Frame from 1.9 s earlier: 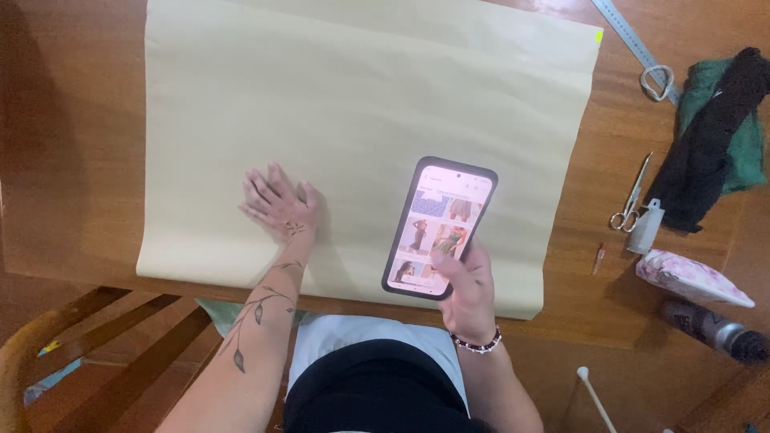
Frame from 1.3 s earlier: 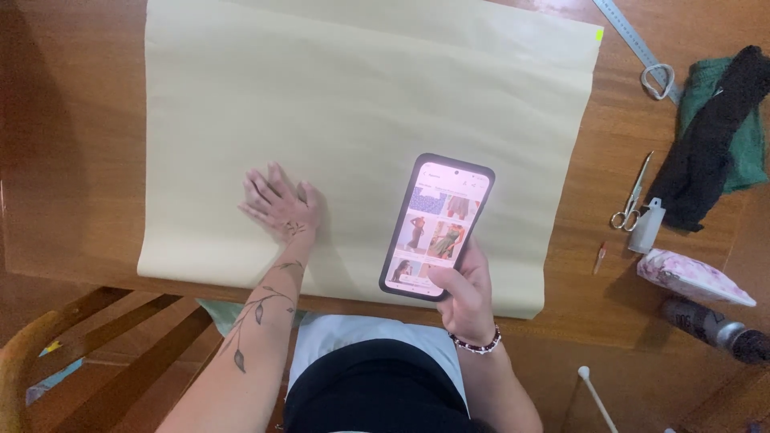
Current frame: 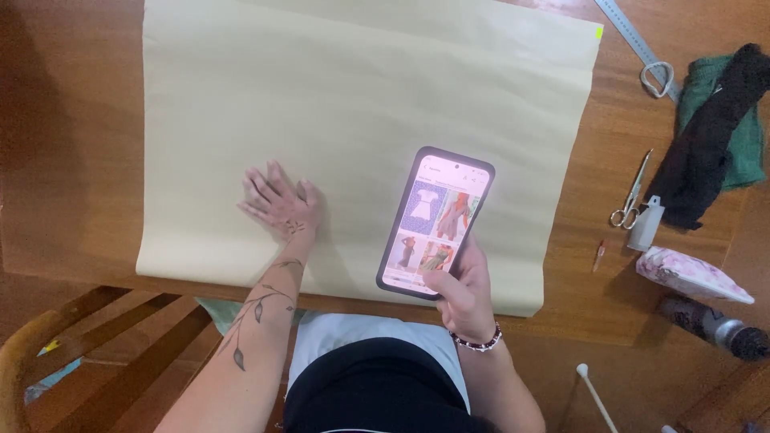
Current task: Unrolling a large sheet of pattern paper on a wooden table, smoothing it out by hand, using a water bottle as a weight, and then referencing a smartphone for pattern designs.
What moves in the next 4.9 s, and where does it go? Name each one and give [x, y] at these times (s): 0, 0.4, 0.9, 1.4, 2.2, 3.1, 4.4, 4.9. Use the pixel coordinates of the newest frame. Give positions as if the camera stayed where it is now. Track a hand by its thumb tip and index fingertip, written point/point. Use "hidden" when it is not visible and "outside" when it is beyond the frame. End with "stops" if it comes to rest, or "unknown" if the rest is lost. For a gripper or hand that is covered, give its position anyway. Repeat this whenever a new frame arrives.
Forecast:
smartphone in dark case: [434, 224] [436, 224] [436, 225] [439, 224] [439, 225] [437, 227] [448, 259] [433, 297]
left hand: [304, 181]/[271, 161] [305, 181]/[270, 161] [304, 181]/[271, 161] [304, 181]/[270, 161] [305, 180]/[270, 160] [304, 180]/[271, 161] [305, 182]/[277, 163] [383, 273]/[443, 266]
right hand: [425, 270]/[433, 213] [436, 254]/[440, 202] [454, 251]/[446, 203] [436, 264]/[444, 208] [458, 252]/[449, 202] [442, 250]/[439, 207] [443, 293]/[450, 242] [449, 352]/[467, 262]

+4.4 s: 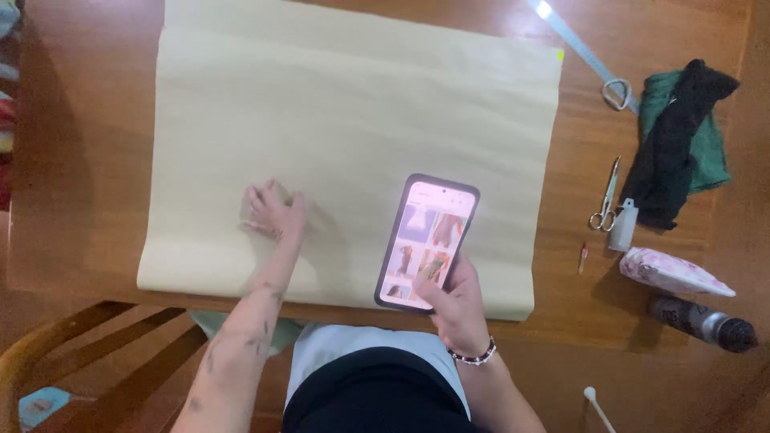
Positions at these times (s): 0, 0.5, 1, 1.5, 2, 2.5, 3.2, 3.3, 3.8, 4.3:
smartphone in dark case: [426, 243] [409, 268] [418, 291] [440, 315] [442, 312] [447, 310] [438, 310] [437, 304] [441, 313] [441, 305]
left hand: [298, 194]/[272, 176] [363, 247]/[420, 246] [363, 278]/[446, 291] [394, 311]/[445, 315] [393, 302]/[466, 304] [395, 299]/[465, 306] [385, 295]/[463, 304] [384, 291]/[459, 298] [390, 298]/[465, 309] [389, 292]/[449, 282]
right hand: [422, 274]/[428, 229] [422, 307]/[438, 235] outside/[419, 379] outside/[433, 321] outside/[486, 358] outside/[488, 336] outside/[462, 387] outside/[439, 389] outside/[505, 322] outside/[429, 390]

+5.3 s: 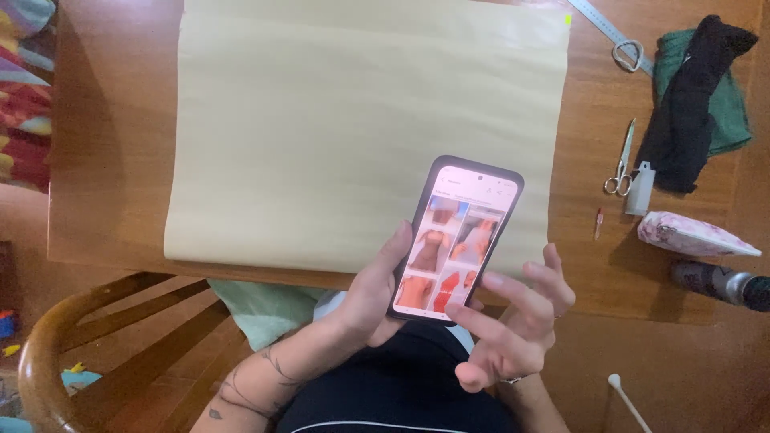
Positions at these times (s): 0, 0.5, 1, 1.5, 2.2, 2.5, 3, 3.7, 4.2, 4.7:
smartphone in dark case: [456, 241] [460, 244] [452, 235] [446, 231] [449, 231] [449, 233] [453, 237] [460, 249] [421, 250] [391, 276]
left hand: [406, 221]/[470, 229] [412, 226]/[479, 238] [401, 224]/[454, 231] [394, 218]/[459, 235] [398, 217]/[461, 224] [399, 220]/[458, 226] [400, 224]/[465, 228] [422, 230]/[471, 248] [372, 236]/[426, 247] [348, 261]/[396, 273]
right hand: [469, 378]/[451, 309] [497, 335]/[500, 239] [476, 328]/[459, 268] [468, 343]/[440, 288] [455, 350]/[438, 294] [481, 318]/[467, 247] [459, 301]/[525, 216] [483, 270]/[496, 206] [398, 312]/[440, 217] [399, 325]/[404, 259]

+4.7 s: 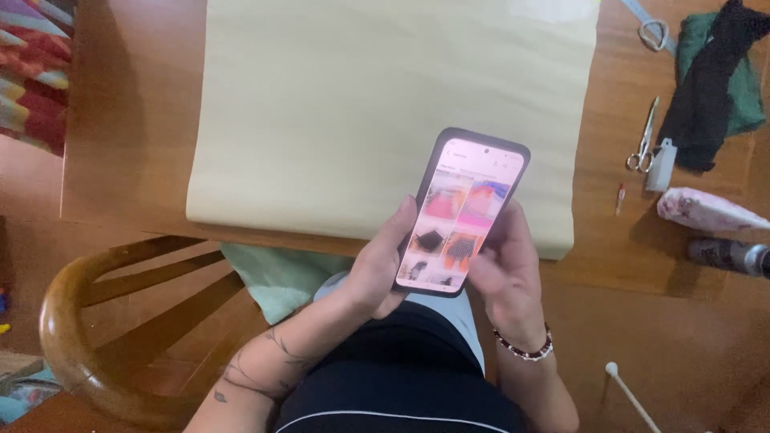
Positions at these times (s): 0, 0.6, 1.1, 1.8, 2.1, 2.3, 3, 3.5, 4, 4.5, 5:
smartphone in dark case: [461, 212] [482, 222] [511, 222] [538, 211] [537, 205] [537, 197] [525, 192] [525, 194] [524, 196] [526, 200] [520, 202]
left hand: [418, 196]/[458, 215] [435, 211]/[479, 227] [475, 207]/[516, 223] [496, 204]/[537, 214] [493, 196]/[535, 204] [491, 188]/[529, 197] [484, 180]/[520, 183] [484, 178]/[522, 182] [484, 182]/[525, 191] [488, 187]/[530, 188] [477, 190]/[516, 196]
right hand: [476, 255]/[475, 195] [469, 282]/[498, 202] [522, 288]/[526, 184] [580, 226]/[540, 173] [537, 278]/[549, 177] [534, 249]/[549, 170] [524, 239]/[538, 161] [517, 262]/[531, 169] [544, 235]/[532, 162] [539, 222]/[539, 159] [517, 244]/[529, 173]

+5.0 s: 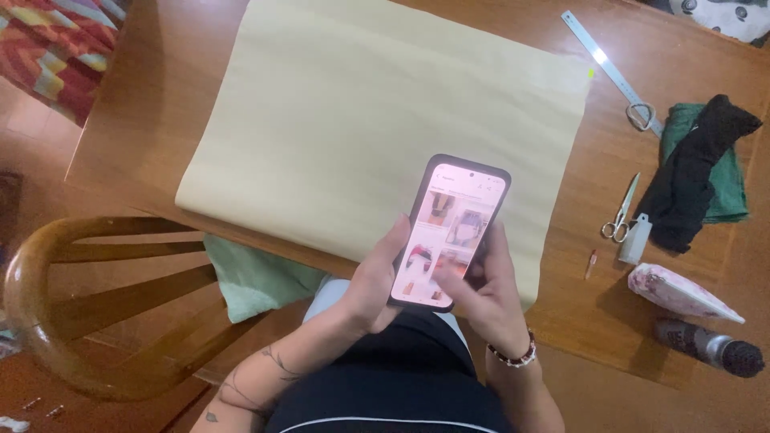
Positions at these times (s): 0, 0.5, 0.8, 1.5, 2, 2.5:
right hand: [438, 272]/[462, 209] [431, 288]/[458, 213] [469, 252]/[473, 202] [474, 262]/[476, 204] [471, 249]/[483, 199] [427, 295]/[460, 215]

